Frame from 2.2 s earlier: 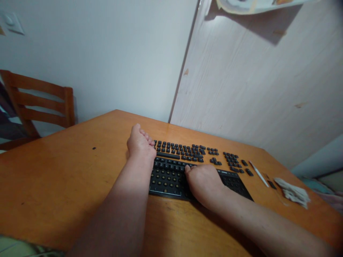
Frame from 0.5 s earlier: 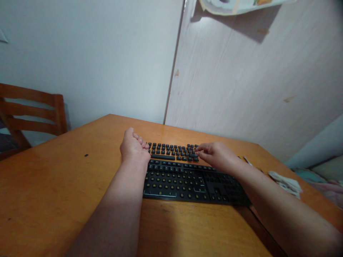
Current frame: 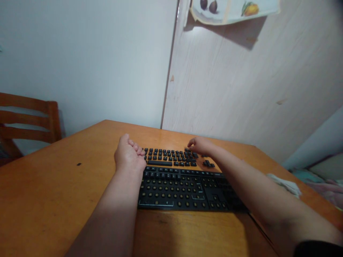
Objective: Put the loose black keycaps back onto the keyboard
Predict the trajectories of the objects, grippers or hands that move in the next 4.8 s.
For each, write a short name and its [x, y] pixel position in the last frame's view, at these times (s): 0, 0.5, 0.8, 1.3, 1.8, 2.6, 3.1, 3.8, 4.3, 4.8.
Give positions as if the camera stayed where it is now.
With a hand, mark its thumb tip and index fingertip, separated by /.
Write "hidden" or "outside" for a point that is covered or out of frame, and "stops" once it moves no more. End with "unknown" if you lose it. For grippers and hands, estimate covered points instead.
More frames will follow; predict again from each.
small black keycap: [186, 149] [186, 149] [185, 150] [185, 150] [186, 147] [185, 175] stops
right hand: [190, 149]/[188, 148] [188, 152]/[186, 150] [187, 151]/[186, 150] [187, 151]/[186, 151] [186, 149]/[186, 148] [188, 179]/[187, 178] [187, 179]/[186, 178] [186, 179]/[187, 181] [185, 179]/[187, 181] [192, 177]/[190, 180]

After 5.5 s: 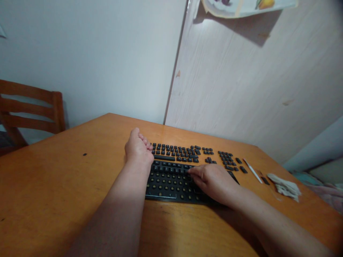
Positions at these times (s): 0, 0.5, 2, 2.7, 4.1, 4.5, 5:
small black keycap: [192, 146] [192, 146] [192, 146] [192, 145] [191, 145] [194, 165] [192, 171]
right hand: [194, 176]/[189, 179] [194, 177]/[190, 181] [207, 148]/[204, 149] [193, 147]/[193, 146] [192, 146]/[192, 146] [196, 169]/[195, 170] [195, 175]/[192, 173]

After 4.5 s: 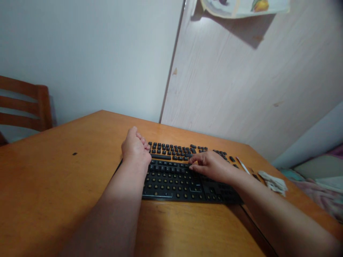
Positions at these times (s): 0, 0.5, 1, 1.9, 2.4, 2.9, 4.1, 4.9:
small black keycap: [190, 164] [188, 170] stops
right hand: [192, 168]/[191, 168] [191, 173]/[188, 172] [189, 172]/[190, 175] [189, 173]/[189, 175] [197, 173]/[190, 174] [195, 176]/[189, 179] [197, 147]/[196, 146] [193, 148]/[192, 147]

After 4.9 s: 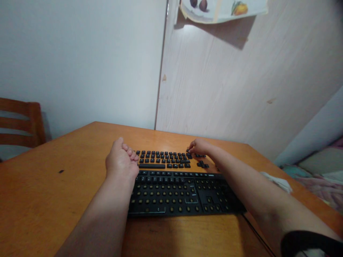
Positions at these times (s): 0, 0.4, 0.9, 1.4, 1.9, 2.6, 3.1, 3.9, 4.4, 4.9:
wide black backspace keycap: [189, 151] [190, 149] [190, 150] [191, 174] [190, 179] stops
left hand: [124, 138]/[125, 150] [124, 139]/[125, 150] [126, 138]/[125, 149] [128, 138]/[127, 150] [128, 138]/[128, 149] [128, 138]/[128, 149] [128, 139]/[128, 149] [128, 138]/[128, 149] [155, 138]/[155, 149] [184, 179]/[188, 174]
right hand: [190, 153]/[189, 152] [190, 153]/[191, 152] [192, 153]/[191, 154] [192, 179]/[192, 179] [193, 182]/[191, 181] [193, 182]/[191, 181] [192, 181]/[194, 185] [202, 173]/[198, 172] [217, 166]/[223, 176] [220, 162]/[227, 174]

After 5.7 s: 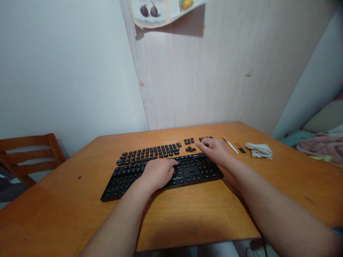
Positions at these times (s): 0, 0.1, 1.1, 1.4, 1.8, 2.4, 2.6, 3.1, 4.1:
left hand: [172, 167]/[177, 165] [172, 167]/[177, 164] [173, 166]/[177, 164] [173, 167]/[177, 166] [173, 165]/[177, 163] [173, 166]/[178, 164] [174, 167]/[178, 165] [173, 166]/[178, 166] [129, 136]/[132, 133]

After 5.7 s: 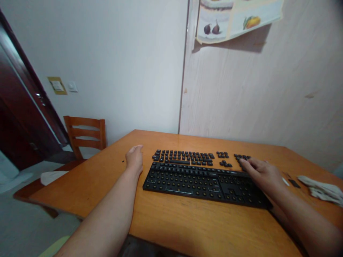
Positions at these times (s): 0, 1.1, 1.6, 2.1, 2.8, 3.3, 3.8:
right hand: [241, 162]/[247, 171] [247, 157]/[251, 168] [224, 155]/[224, 156] [183, 149]/[183, 151] [162, 151]/[162, 151] stops

